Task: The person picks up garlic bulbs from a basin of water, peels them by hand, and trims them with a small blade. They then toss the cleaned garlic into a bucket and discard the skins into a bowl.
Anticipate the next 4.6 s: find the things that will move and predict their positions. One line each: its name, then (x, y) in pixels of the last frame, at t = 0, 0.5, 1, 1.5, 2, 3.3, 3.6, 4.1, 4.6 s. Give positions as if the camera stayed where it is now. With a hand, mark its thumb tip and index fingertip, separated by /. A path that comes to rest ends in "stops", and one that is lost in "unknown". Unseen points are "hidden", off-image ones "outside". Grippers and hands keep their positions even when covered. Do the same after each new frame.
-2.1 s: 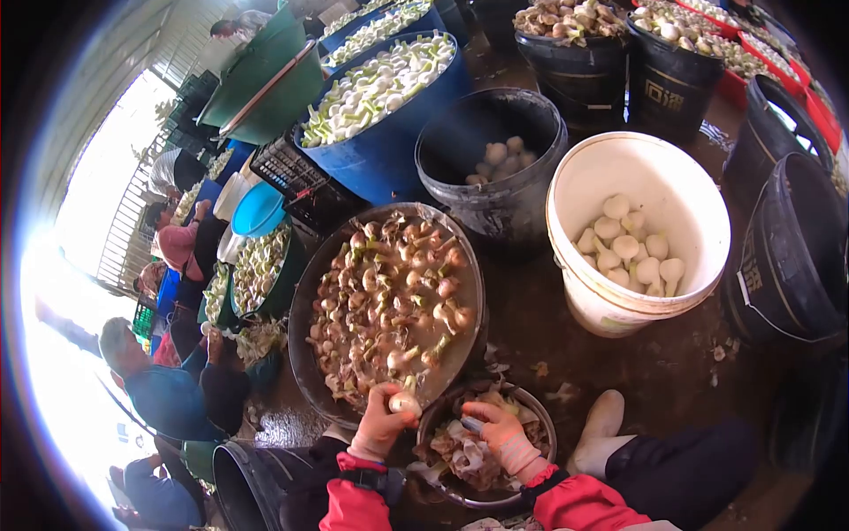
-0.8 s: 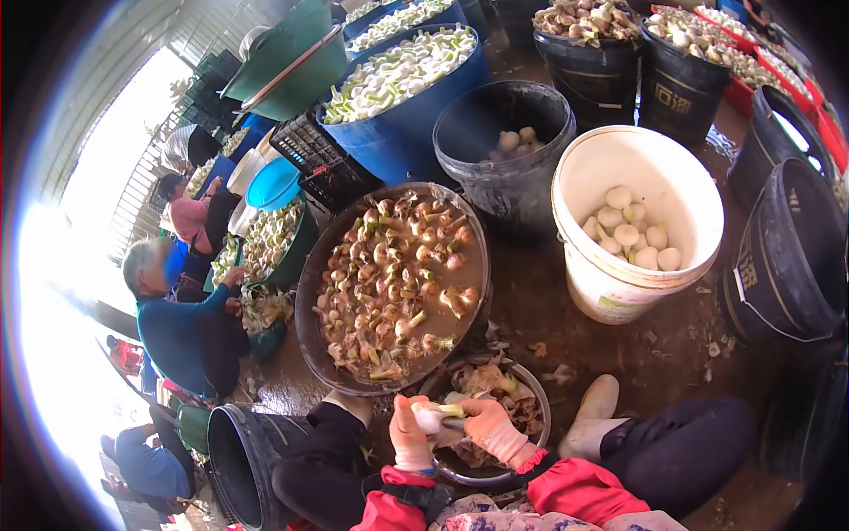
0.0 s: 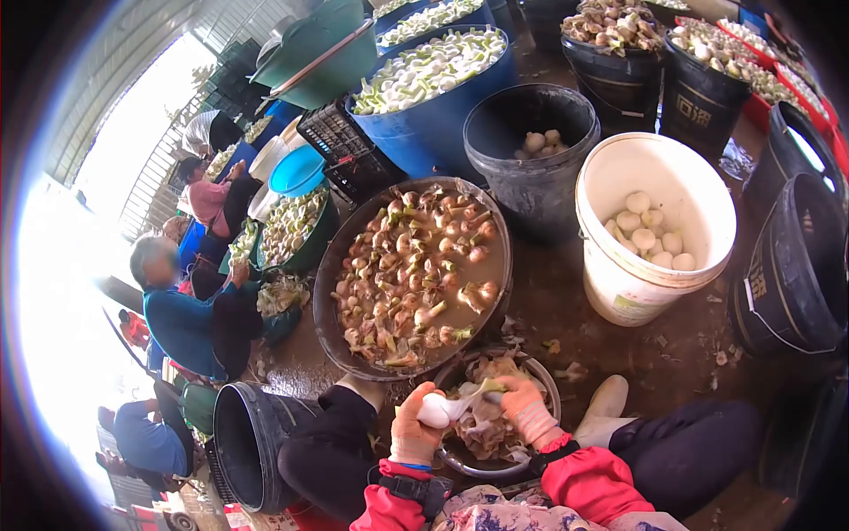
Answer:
small metal blade: (492, 396) (484, 406) (476, 416) (483, 389) (477, 390) (472, 403) (462, 416) hidden hidden
garlic bulb: (434, 412) (370, 422) (439, 245) hidden hidden hidden hidden hidden hidden
garlic bulb: hidden hidden hidden (448, 341) (452, 392) (456, 401) (446, 403) (448, 394) (447, 435)
left hand: (410, 394)/(424, 389) (348, 410)/(371, 407) (425, 259)/(438, 258) (452, 348)/(458, 334) (463, 395)/(461, 375) (423, 387)/(440, 376) (417, 364)/(444, 379) (465, 403)/(441, 379) (435, 417)/(450, 410)
right hand: (498, 393)/(491, 386) (521, 390)/(510, 383) (481, 416)/(473, 403) (491, 391)/(481, 381) (486, 393)/(472, 367) (466, 400)/(460, 394) (468, 409)/(458, 399) (459, 415)/(456, 404) (512, 387)/(505, 377)

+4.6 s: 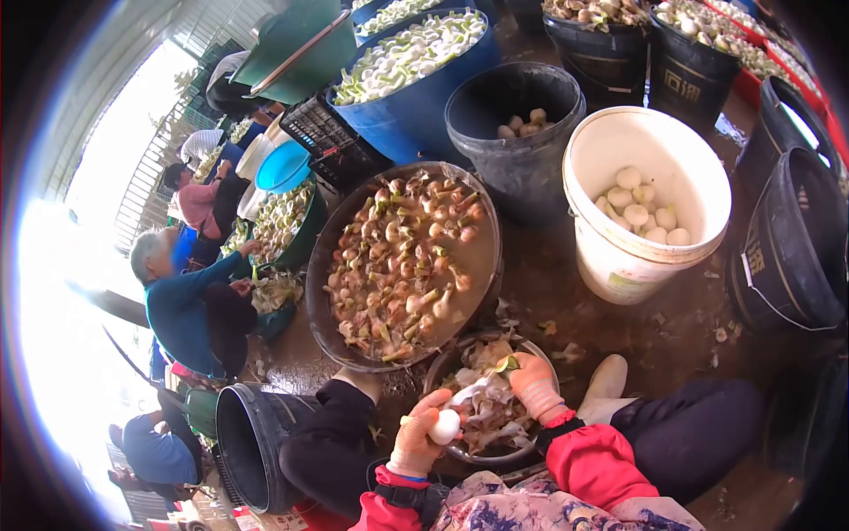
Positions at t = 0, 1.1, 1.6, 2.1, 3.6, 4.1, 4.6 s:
small metal blade: hidden hidden hidden (478, 382) (476, 383) (494, 380) (450, 412)
garlic bulb: (444, 425) (445, 131) (522, 107) hidden hidden hidden hidden
garlic bulb: hidden hidden (477, 271) (471, 377) (448, 364) (445, 401) (422, 413)
left hand: (430, 407)/(445, 399) (430, 174)/(443, 182) (472, 307)/(472, 281) (478, 393)/(461, 361) (437, 379)/(435, 359) (438, 396)/(453, 390) (448, 420)/(421, 382)
right hand: (508, 372)/(500, 362) (484, 393)/(471, 375) (493, 361)/(487, 348) (477, 380)/(475, 353) (468, 388)/(463, 376) (491, 378)/(485, 372) (447, 413)/(437, 385)

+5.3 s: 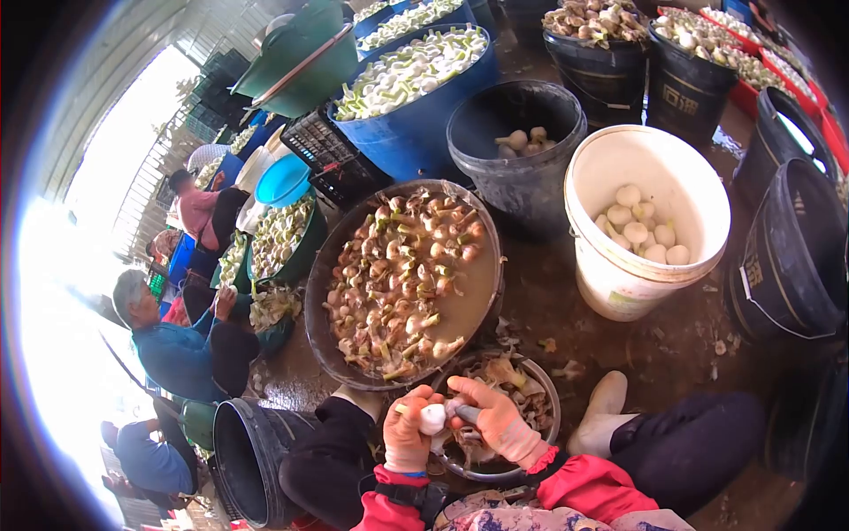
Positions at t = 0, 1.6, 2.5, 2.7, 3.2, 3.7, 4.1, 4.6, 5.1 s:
small metal blade: (466, 413) (486, 389) (476, 403) (485, 403) (479, 399) (489, 391) (484, 397) (532, 367) (468, 423)
garlic bulb: (431, 418) (508, 117) (518, 140) stops
garlic bulb: (442, 349) (442, 349) (460, 406) (472, 409) (464, 413) (462, 393) (449, 412) (404, 417) (415, 215)
left hand: (416, 411)/(418, 403) (457, 303)/(457, 291) (479, 416)/(459, 387) (482, 417)/(461, 386) (469, 419)/(457, 390) (435, 385)/(465, 382) (438, 403)/(447, 400) (381, 416)/(394, 407) (407, 243)/(417, 240)
right hand: (461, 408)/(453, 384) (487, 395)/(479, 395) (474, 405)/(470, 376) (485, 403)/(477, 375) (475, 401)/(466, 383) (483, 397)/(472, 380) (483, 400)/(469, 387) (523, 371)/(519, 352) (474, 424)/(461, 414)

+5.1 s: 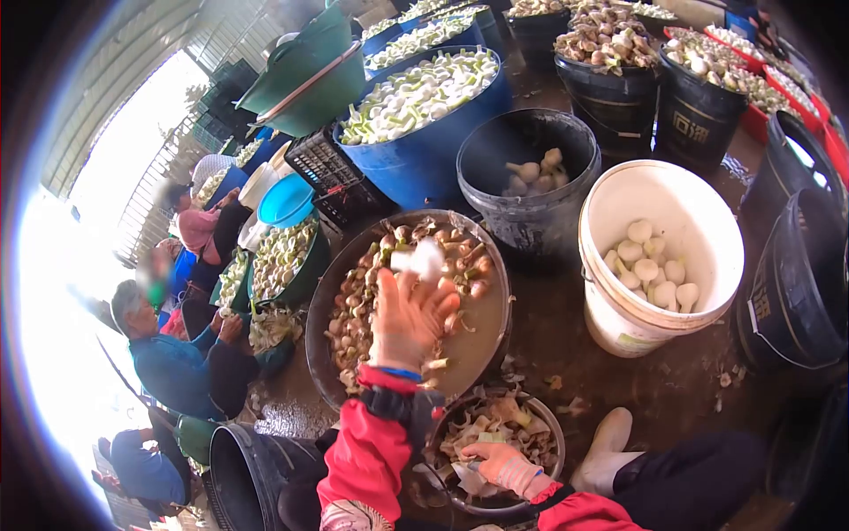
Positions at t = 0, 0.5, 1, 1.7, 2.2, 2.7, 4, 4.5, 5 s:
small metal blade: (472, 463) (482, 436) (487, 442) (486, 445) (490, 448) (466, 468) (471, 458) hidden hidden
garlic bulb: hidden (433, 365) (473, 454) (468, 459) (451, 449) (447, 442) (443, 468) (418, 444) (506, 138)
left hand: (415, 290)/(426, 284) (440, 369)/(440, 362) (485, 461)/(477, 431) (456, 458)/(467, 441) (427, 437)/(444, 429) (409, 421)/(438, 418) (439, 457)/(433, 439) (391, 431)/(413, 430) (462, 362)/(456, 352)
right hand: (479, 465)/(465, 453) (482, 435)/(475, 422) (487, 440)/(480, 417) (483, 444)/(477, 421) (487, 445)/(474, 422) (461, 461)/(455, 455) (471, 454)/(461, 432) (485, 470)/(467, 466) (480, 449)/(464, 432)

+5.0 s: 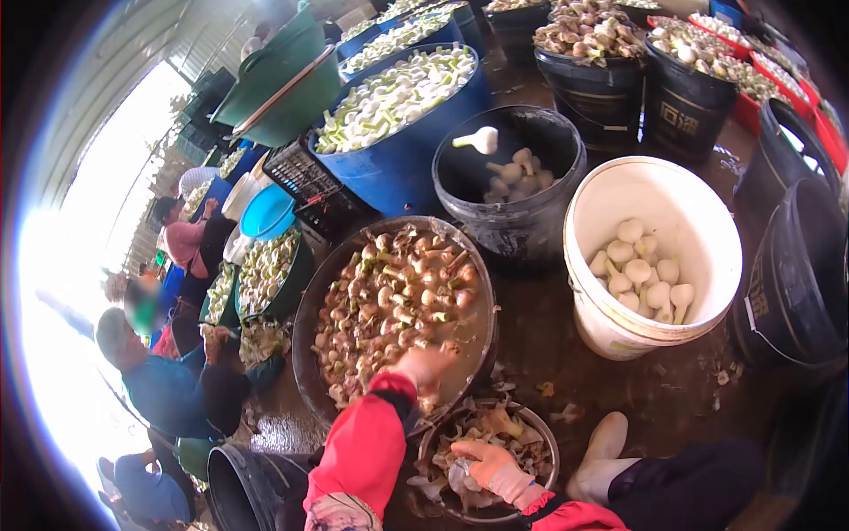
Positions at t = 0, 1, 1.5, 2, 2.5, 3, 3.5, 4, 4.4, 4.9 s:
small metal blade: hidden (479, 450) (474, 445) (482, 456) (473, 460) (482, 454) (475, 470) (457, 482) (500, 460) (457, 490)
garlic bulb: (484, 139) (509, 157) stops
garlic bulb: hidden (437, 378) (425, 416) (464, 464) (453, 464) (450, 454) (445, 477) (434, 492) (412, 471) (414, 262)
left hand: (448, 377)/(442, 365) (436, 389)/(450, 374) (433, 436)/(430, 407) (479, 478)/(459, 453) (429, 463)/(447, 444) (425, 452)/(439, 442) (442, 473)/(451, 462) (433, 486)/(433, 469) (380, 465)/(408, 459) (368, 297)/(408, 289)
right hand: (470, 465)/(453, 448) (487, 452)/(473, 437) (485, 448)/(470, 420) (482, 458)/(475, 429) (469, 457)/(463, 436) (477, 452)/(469, 441) (466, 465)/(456, 461) (460, 480)/(445, 463) (483, 458)/(476, 440) (469, 493)/(445, 487)

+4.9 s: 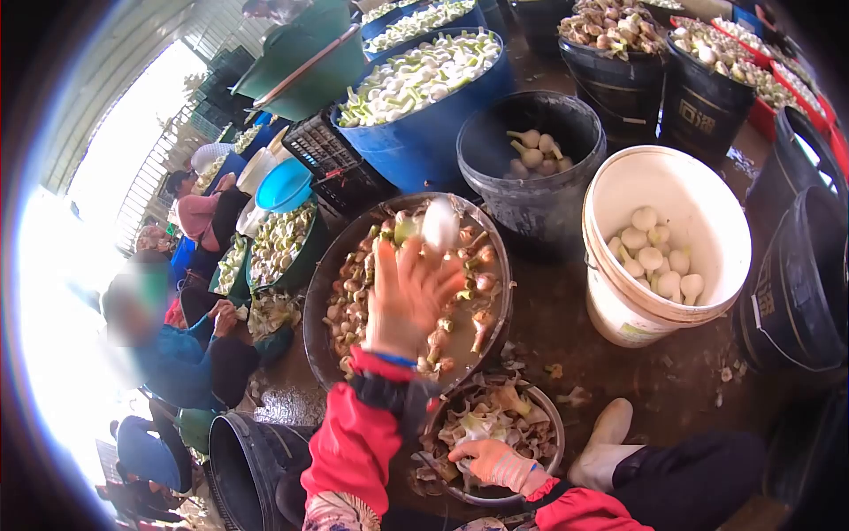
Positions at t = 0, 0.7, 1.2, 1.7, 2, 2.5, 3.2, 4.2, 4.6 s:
small metal blade: (464, 463) (468, 435) (484, 437) (489, 438) (484, 430) (493, 431) (519, 418) (472, 444) (489, 418)
garlic bulb: hidden (420, 365) (459, 439) (461, 439) (468, 436) (463, 428) (421, 454) (454, 228) (546, 127)
left hand: (394, 256)/(432, 253) (424, 365)/(424, 351) (479, 452)/(447, 433) (432, 439)/(450, 426) (475, 444)/(451, 415) (439, 419)/(442, 414) (396, 442)/(413, 439) (433, 263)/(446, 265) (481, 336)/(476, 335)
right hand: (476, 467)/(452, 461) (476, 435)/(462, 420) (481, 434)/(478, 407) (492, 439)/(476, 411) (480, 428)/(479, 411) (486, 428)/(483, 406) (514, 414)/(517, 391) (479, 447)/(463, 441) (496, 422)/(482, 406)

